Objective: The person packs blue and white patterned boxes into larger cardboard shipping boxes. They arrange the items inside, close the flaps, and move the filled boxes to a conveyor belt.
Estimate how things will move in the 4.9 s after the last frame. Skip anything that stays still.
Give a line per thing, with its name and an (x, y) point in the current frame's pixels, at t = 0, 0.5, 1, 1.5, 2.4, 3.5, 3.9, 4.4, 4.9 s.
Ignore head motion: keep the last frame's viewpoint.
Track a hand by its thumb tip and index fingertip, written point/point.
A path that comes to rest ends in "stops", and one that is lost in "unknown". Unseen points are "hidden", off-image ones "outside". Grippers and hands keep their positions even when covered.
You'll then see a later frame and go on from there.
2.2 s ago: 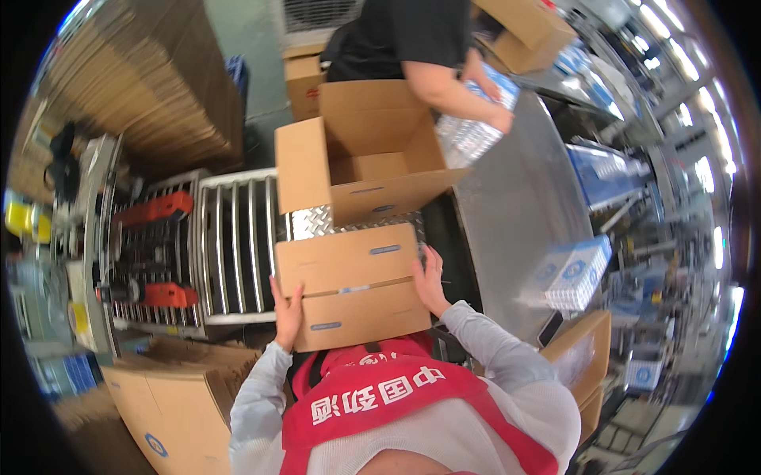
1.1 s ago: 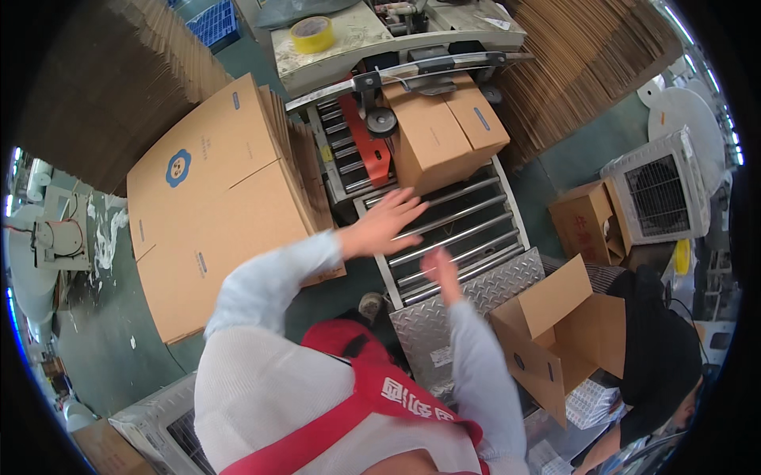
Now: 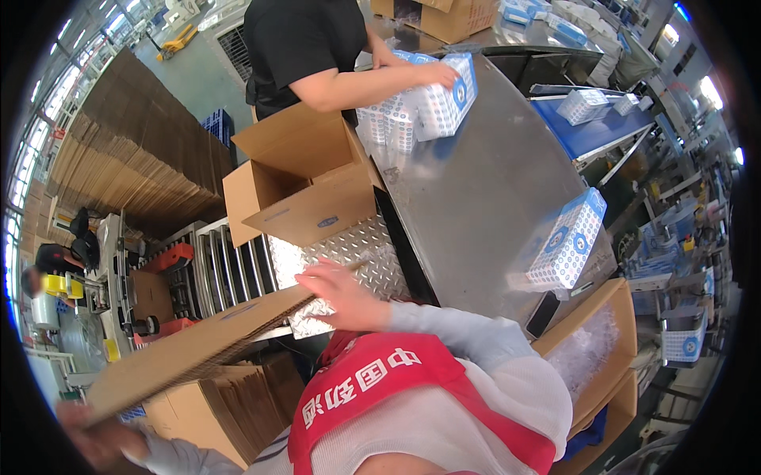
brown cardboard shipping box: (202, 344) (281, 283) (282, 286) (299, 283) (275, 294) (302, 296) (335, 282) (306, 295) (306, 295)
blue and white patterned pack: (583, 107) (583, 107) (583, 107) (583, 107) (583, 107) (583, 107) (583, 107) (517, 128) (545, 104)
blue and white patterned pack: (625, 104) (625, 104) (625, 104) (625, 104) (625, 104) (625, 104) (625, 104) (625, 104) (534, 99)
left hand: (89, 406)/(79, 397) (181, 308)/(165, 297) (190, 330)/(179, 321) (220, 317)/(216, 297) (205, 322)/(202, 305) (231, 310)/(237, 301) (258, 304)/(259, 297) (428, 225)/(435, 187) (443, 197)/(411, 140)
right hand: (312, 316)/(299, 279) (352, 265)/(375, 244) (391, 207)/(431, 161) (372, 207)/(393, 158) (371, 272)/(378, 264) (365, 275)/(382, 277) (421, 220)/(431, 207) (456, 183)/(428, 150) (500, 130)/(488, 112)

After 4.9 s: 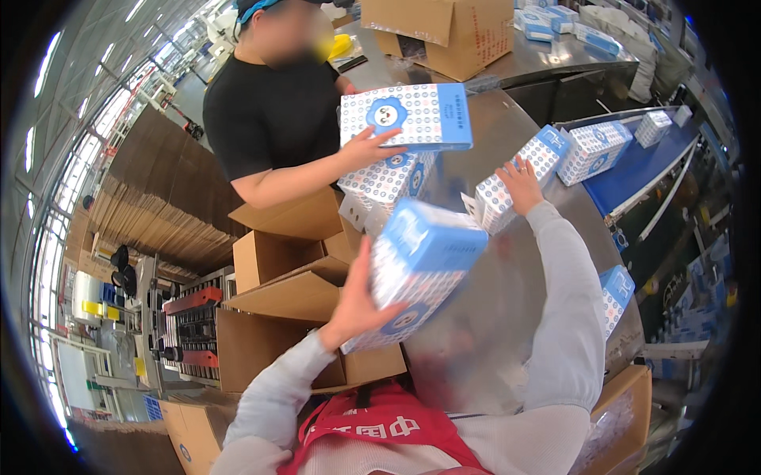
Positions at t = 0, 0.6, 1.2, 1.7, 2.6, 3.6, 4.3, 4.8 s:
blue and white patterned pack: (416, 273) (269, 377) hidden hidden hidden (325, 381) stops
blue and white patterned pack: (523, 176) (268, 347) (310, 380) (325, 380) hidden (324, 358) stops
blue and white patterned pack: (592, 151) (592, 151) (592, 151) (592, 151) (429, 291) (303, 340) (322, 330) (295, 339)
small clear plastic bag: hidden hidden hidden hidden hidden hidden (563, 471) (323, 370)
left hand: (401, 302)/(365, 240) (284, 390)/(288, 357) (329, 396)/(328, 373) (327, 367)/(329, 359) (432, 307)/(426, 252) (315, 345)/(315, 325) (353, 370)/(356, 335) (311, 376)/(328, 357)
right hand: (512, 194)/(498, 172) (414, 332)/(427, 256) (334, 374)/(319, 354) (477, 217)/(490, 206) (498, 360)/(497, 360) (548, 444)/(546, 441) outside/(568, 473) (335, 375)/(336, 362)

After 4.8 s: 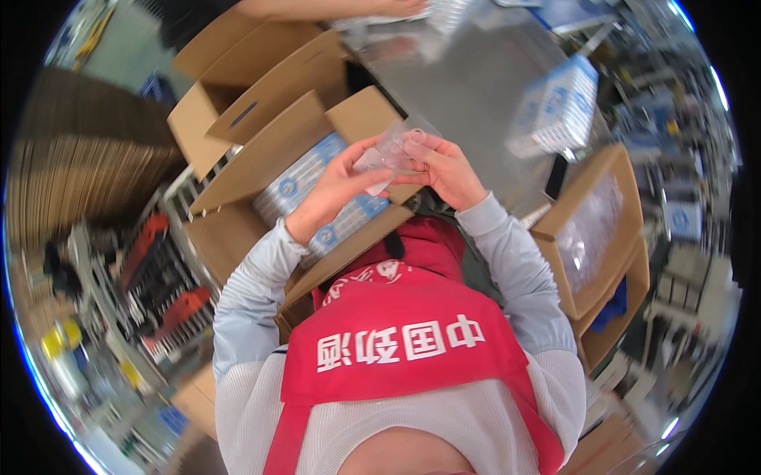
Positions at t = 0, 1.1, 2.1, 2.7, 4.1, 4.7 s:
blue and white patterned pack: hidden outside outside outside (463, 89) (430, 26)
blue and white patterned pack: outside outside (476, 21) (454, 43) (483, 122) (502, 57)
blue and white patterned pack: hidden outside outside outside (548, 96) (591, 47)
left hand: (377, 168)/(380, 143) (410, 132)/(403, 112) (435, 27)/(412, 6) (435, 34)/(416, 8) (461, 116)/(444, 104) (441, 104)/(423, 81)
right hand: (415, 143)/(400, 136) (465, 10)/outside (479, 42)/(458, 16) (445, 4)/outside (525, 127)/(512, 136) (538, 131)/(522, 116)

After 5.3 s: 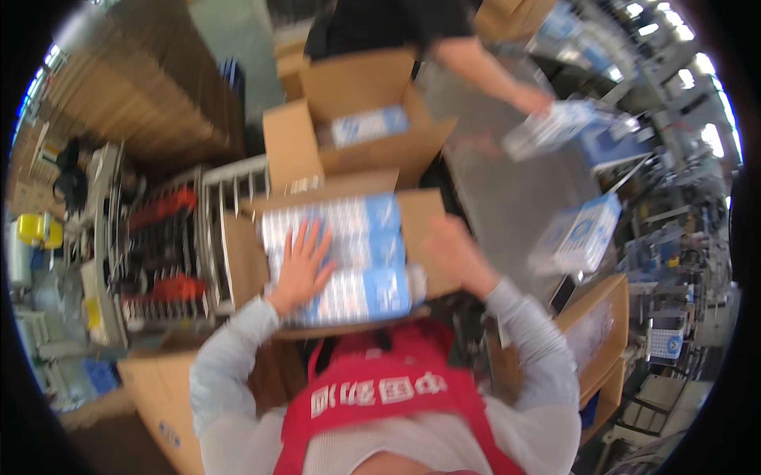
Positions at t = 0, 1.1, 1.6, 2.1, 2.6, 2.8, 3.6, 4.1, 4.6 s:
brown cardboard shipping box: (339, 255) (339, 255) (332, 255) (326, 252) (322, 255) (249, 252) (145, 248) stops
blue and white patterned pack: (347, 294) (332, 298) (334, 298) hidden hidden hidden hidden hidden hidden
left hand: (333, 267)/(329, 231) (297, 320)/(312, 300) (264, 307)/(245, 272) (309, 288)/(281, 233) (290, 242)/(252, 232) (225, 217)/(197, 200) (207, 271)/(187, 254) (222, 378)/(195, 366) unknown
right hand: (430, 247)/(434, 221) (377, 295)/(365, 274) (416, 258)/(420, 236) (345, 251)/(342, 227) (401, 234)/(395, 231) (330, 235)/(324, 233) (223, 244)/(227, 243) (432, 297)/(437, 297) (410, 271)/(407, 257)

